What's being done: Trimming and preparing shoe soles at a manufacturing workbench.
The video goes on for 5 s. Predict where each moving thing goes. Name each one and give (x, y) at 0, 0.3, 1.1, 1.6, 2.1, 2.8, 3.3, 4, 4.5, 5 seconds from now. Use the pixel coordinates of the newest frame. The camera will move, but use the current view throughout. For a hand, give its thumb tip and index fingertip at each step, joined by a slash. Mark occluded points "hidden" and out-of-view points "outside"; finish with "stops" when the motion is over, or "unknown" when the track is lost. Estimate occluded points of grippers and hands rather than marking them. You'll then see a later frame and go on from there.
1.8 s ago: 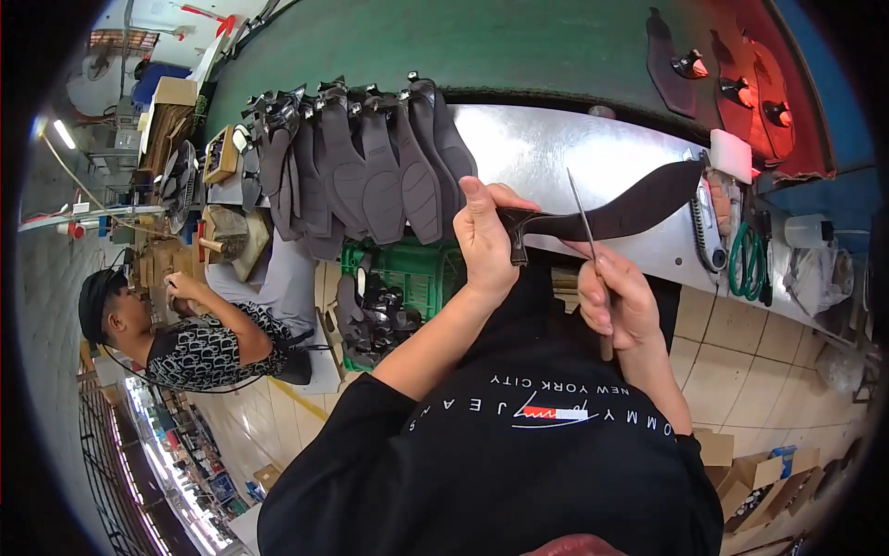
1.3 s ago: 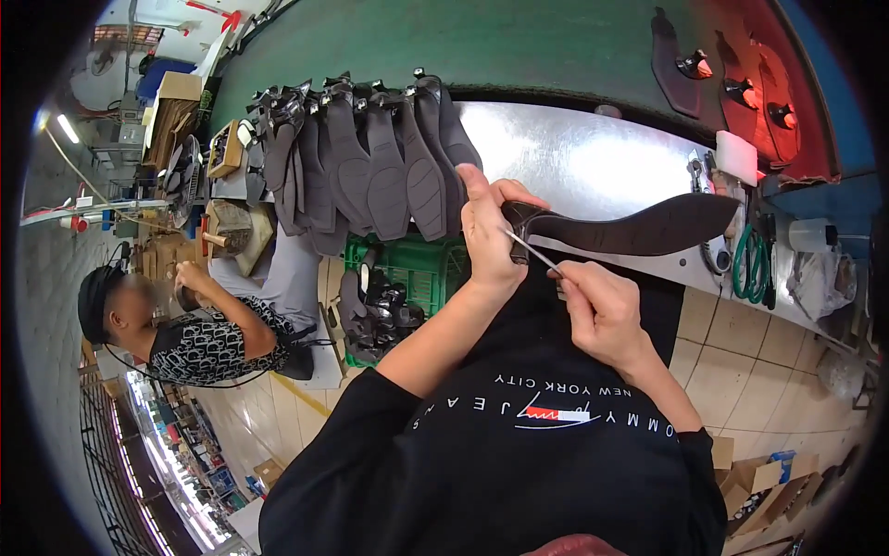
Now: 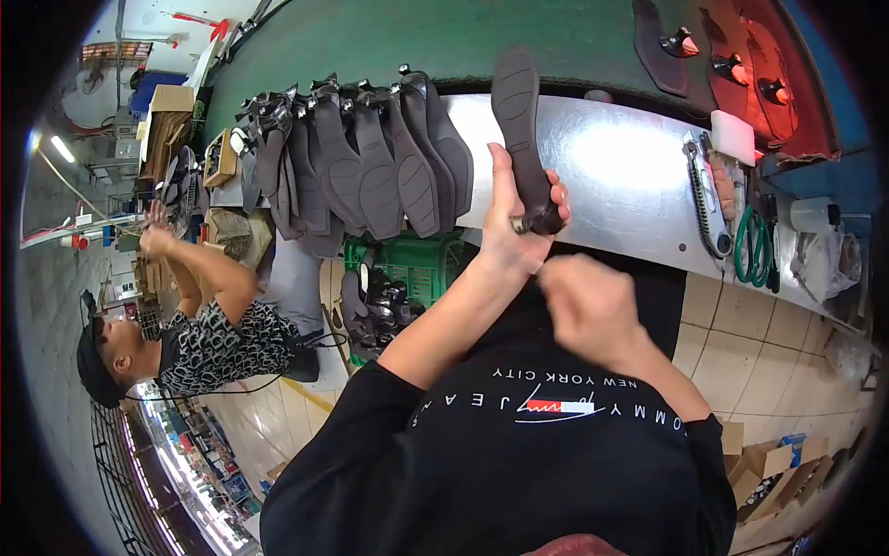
wooden-handled awl: (545, 271) (590, 222) (574, 260) (585, 254) (587, 245) (582, 248) (641, 241) (652, 221) (668, 173) (658, 158)
black shoe sole with heel: (521, 139) (523, 132) (475, 137) (498, 135) (498, 133) (491, 133) (443, 89) (413, 123) stops
black shoe sole: (658, 56) (658, 56) (658, 56) (658, 56) (658, 56) (658, 56) (658, 56) (658, 56) (658, 56) (647, 15)
glossy black heel: (678, 44) (678, 44) (678, 44) (678, 44) (678, 44) (678, 44) (678, 44) (678, 44) (659, 28) (652, 24)
left hand: (486, 147)/(542, 178) (510, 153)/(562, 162) (564, 205)/(558, 176) (552, 191)/(560, 185) (555, 191)/(558, 192) (562, 202)/(556, 181) (455, 149)/(467, 138) (360, 87)/(364, 45) (670, 52)/(642, 26) (661, 41)/(655, 27)
right hand: (555, 281)/(553, 277) (597, 238)/(586, 197) (578, 243)/(563, 206) (587, 237)/(567, 213) (590, 228)/(567, 227) (586, 229)/(567, 223) (645, 218)/(622, 189) (652, 201)/(635, 176) (672, 177)/(671, 156) (672, 173)/(668, 156)

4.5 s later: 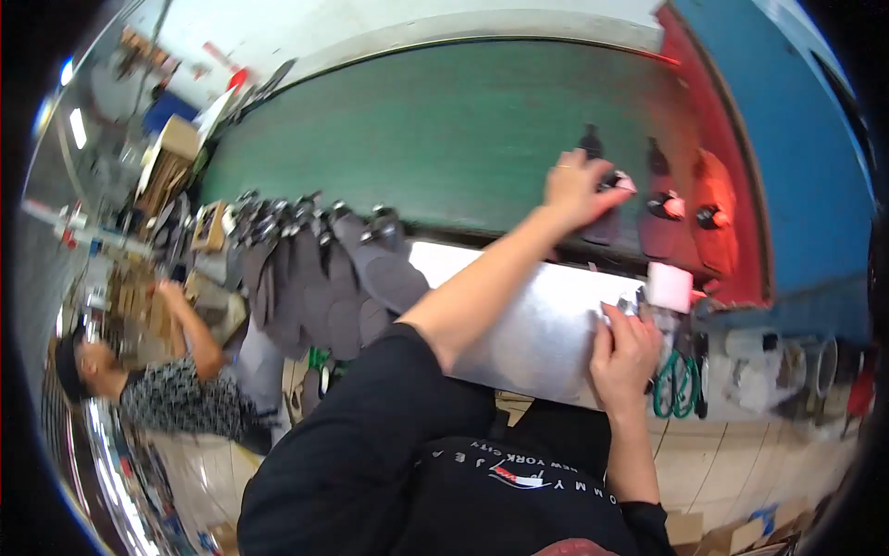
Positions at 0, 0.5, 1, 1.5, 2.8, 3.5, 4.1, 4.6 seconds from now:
wooden-handled awl: (607, 320) (595, 307) (602, 351) stops
black shoe sole: (597, 208) (608, 176) (562, 389) (514, 398) (498, 415) (499, 419) (500, 413) (515, 411)
glossy black heel: (615, 183) (613, 179) (522, 384) (453, 385) (456, 392) (463, 392) (472, 396) (477, 394)
left hand: (628, 198)/(607, 170) (621, 188)/(616, 174) (517, 383)/(529, 365) (442, 385)/(444, 353) (447, 398)/(458, 365) (453, 402)/(464, 373) (459, 403)/(481, 377) (467, 397)/(487, 367)
right hand: (605, 328)/(607, 310) (606, 324)/(605, 308) (602, 368)/(610, 310) (509, 425)/(528, 381) (503, 433)/(504, 395) (499, 432)/(498, 397) (499, 426)/(501, 392) (503, 422)/(496, 406)

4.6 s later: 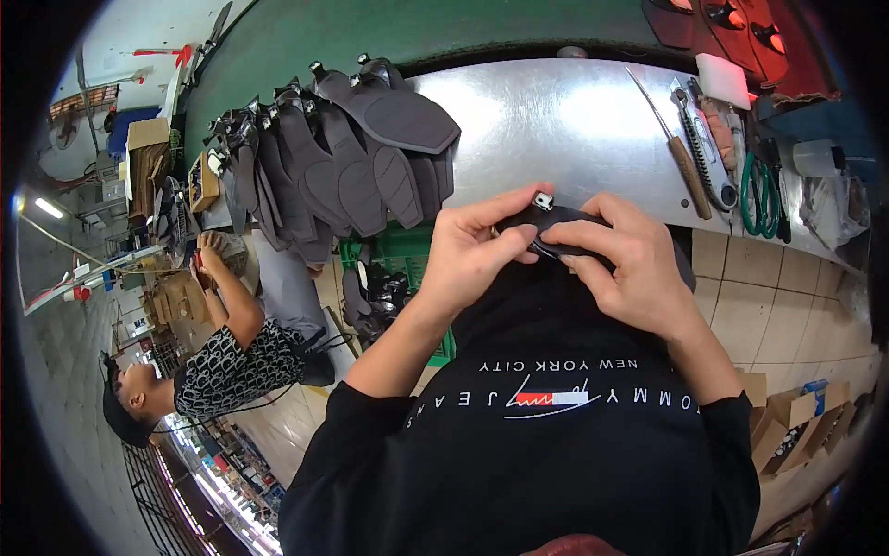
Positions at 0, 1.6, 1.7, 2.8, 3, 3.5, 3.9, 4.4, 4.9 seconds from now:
wooden-handled awl: (674, 145) (674, 145) (674, 145) (625, 149) (561, 211) (572, 213) (597, 215) (540, 240) (548, 215)
black shoe sole: (590, 236) (590, 255) (591, 255) (535, 116) (602, 105) (604, 142) (600, 171) (599, 194) (454, 100)
glossy black heel: (539, 220) (528, 256) (526, 256) (483, 196) (526, 194) (516, 209) (491, 218) (463, 222) (490, 216)
left hand: (525, 233)/(541, 188) (538, 241)/(548, 234) (538, 241)/(547, 236) (480, 159)/(498, 157) (526, 148)/(541, 159) (500, 149)/(536, 160) (431, 167)/(528, 180) (386, 178)/(510, 182) (463, 140)/(490, 174)
right hand: (579, 255)/(566, 233) (564, 255)/(579, 250) (562, 254)/(577, 250) (641, 182)/(635, 161) (584, 221)/(583, 155) (588, 226)/(572, 181) (598, 220)/(568, 192) (564, 251)/(552, 244) (565, 228)/(568, 228)

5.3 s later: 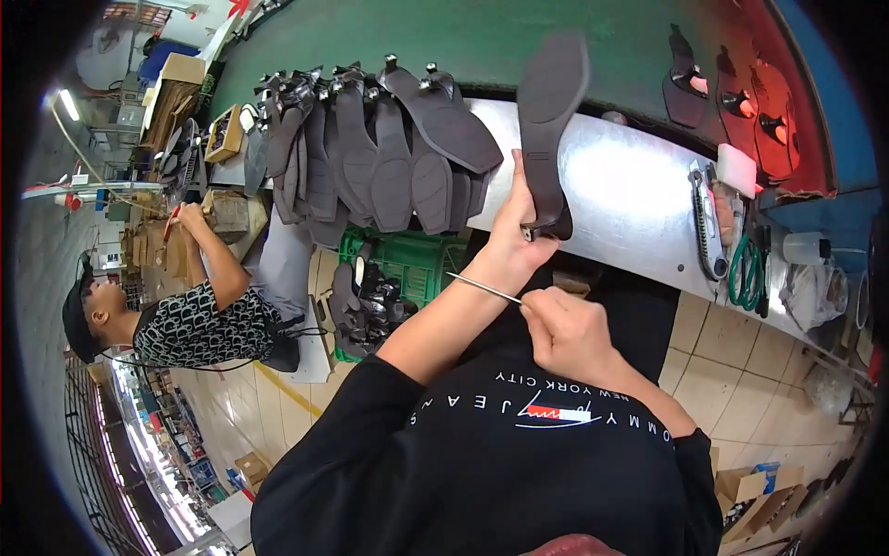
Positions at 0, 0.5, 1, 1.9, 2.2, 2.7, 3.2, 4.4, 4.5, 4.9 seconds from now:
wooden-handled awl: (511, 299) (676, 263) (686, 212) (691, 223) stops
black shoe sole: (546, 132) (360, 157) (381, 125) stops
glossy black heel: (545, 228) hidden hidden (375, 57) stops
black shoe sole: (685, 86) (685, 86) (685, 86) (694, 223) (618, 253) (612, 269) (611, 276) (613, 290) stops
glossy black heel: (690, 81) (690, 81) (690, 81) (631, 222) (577, 241) (577, 237) (578, 242) (579, 259) stops
left hand: (509, 154)/(543, 175) (384, 154)/(365, 138) (655, 80)/(638, 47) (616, 222)/(632, 196) (559, 235)/(573, 202) (561, 241)/(575, 210) (566, 254)/(579, 218) (558, 265)/(588, 232) (563, 266)/(589, 231) (567, 264)/(590, 232)
right hand: (540, 300)/(542, 300) (677, 275)/(669, 282) (681, 226)/(685, 213) (723, 234)/(718, 201) (619, 292)/(644, 274) (615, 297)/(629, 250) (617, 298)/(629, 251) (603, 296)/(603, 274) (602, 298)/(602, 278) (592, 307)/(600, 281)

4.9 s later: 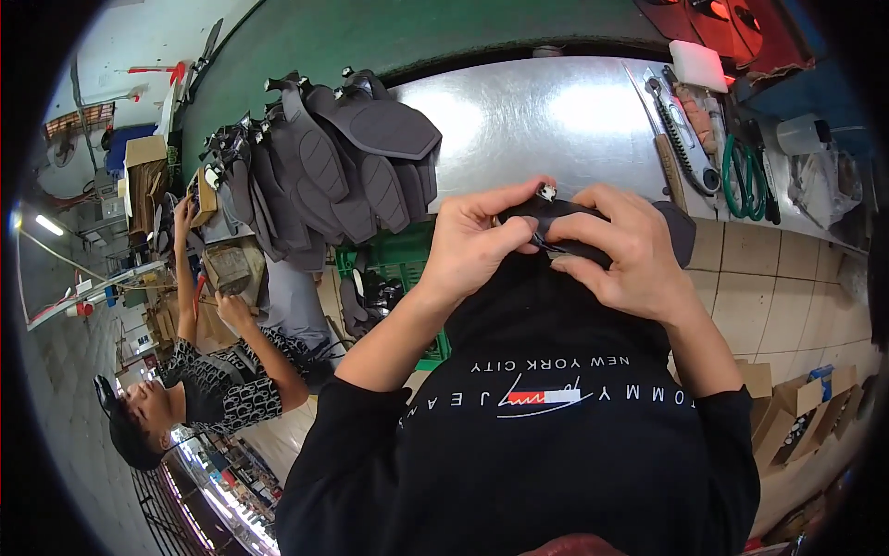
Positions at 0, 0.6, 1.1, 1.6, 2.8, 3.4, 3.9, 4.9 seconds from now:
wooden-handled awl: (660, 139) (660, 139) (660, 139) (660, 139) (563, 204) (534, 224) (519, 227) (616, 166)
black shoe sole: (600, 229) (601, 236) (605, 244) (548, 220) (552, 126) (582, 138) (497, 62) (301, 165)
glossy black heel: (542, 211) (529, 228) (533, 247) (474, 221) (495, 210) (459, 211) (467, 208) (254, 115)
left hand: (529, 222)/(545, 181) (515, 197)/(536, 173) (533, 224)/(553, 220) (481, 202)/(493, 192) (474, 163)/(494, 169) (389, 170)/(482, 183) (396, 149)/(468, 161) (302, 62)/(272, 65)
right hand: (570, 262)/(567, 232) (571, 248)/(574, 226) (571, 243)/(583, 239) (588, 181)/(592, 166) (554, 205)/(535, 176) (545, 228)/(532, 232) (532, 244)/(528, 243) (628, 175)/(621, 172)

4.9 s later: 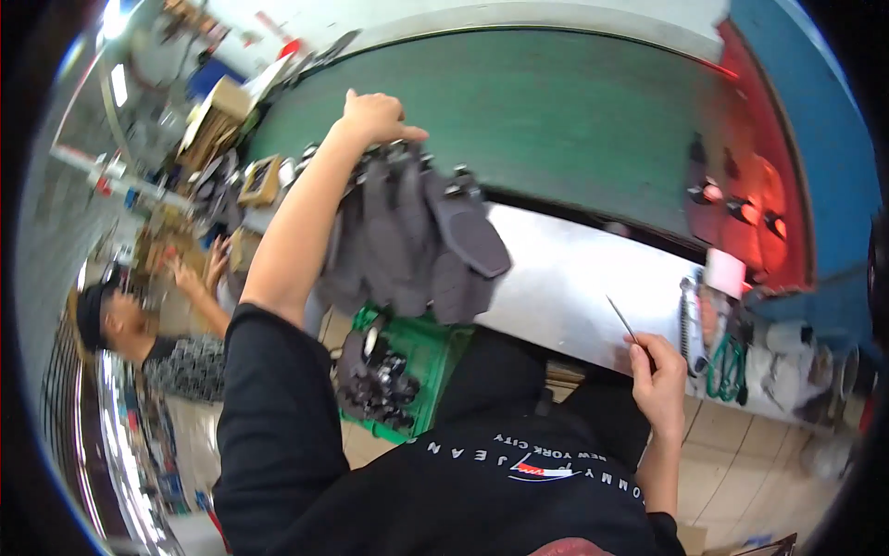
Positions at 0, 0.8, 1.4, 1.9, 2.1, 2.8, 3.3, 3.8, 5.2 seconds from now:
wooden-handled awl: (632, 338) (655, 315) (654, 320) stops
black shoe sole: (702, 199) (702, 199) (639, 337) (605, 373) (595, 376) (588, 380) (584, 395) (582, 398) (580, 384)
glossy black heel: (704, 192) (678, 151) (596, 341) (553, 356) (552, 356) (556, 353) (556, 366) (557, 379) (553, 362)
left hand: (429, 140)/(399, 122) (679, 159)/(674, 141) (580, 339)/(593, 316) (534, 340)/(551, 323) (537, 343)/(555, 323) (540, 361)/(554, 329) (536, 378)/(557, 351) (533, 382)/(565, 363) (544, 353)/(567, 320)
right hand: (639, 348)/(634, 344) (659, 328)/(667, 306) (646, 349)/(653, 307) (590, 401)/(612, 375) (588, 404)/(607, 356) (585, 404)/(599, 365) (583, 407)/(591, 368) (576, 405)/(584, 371) (568, 402)/(569, 388)

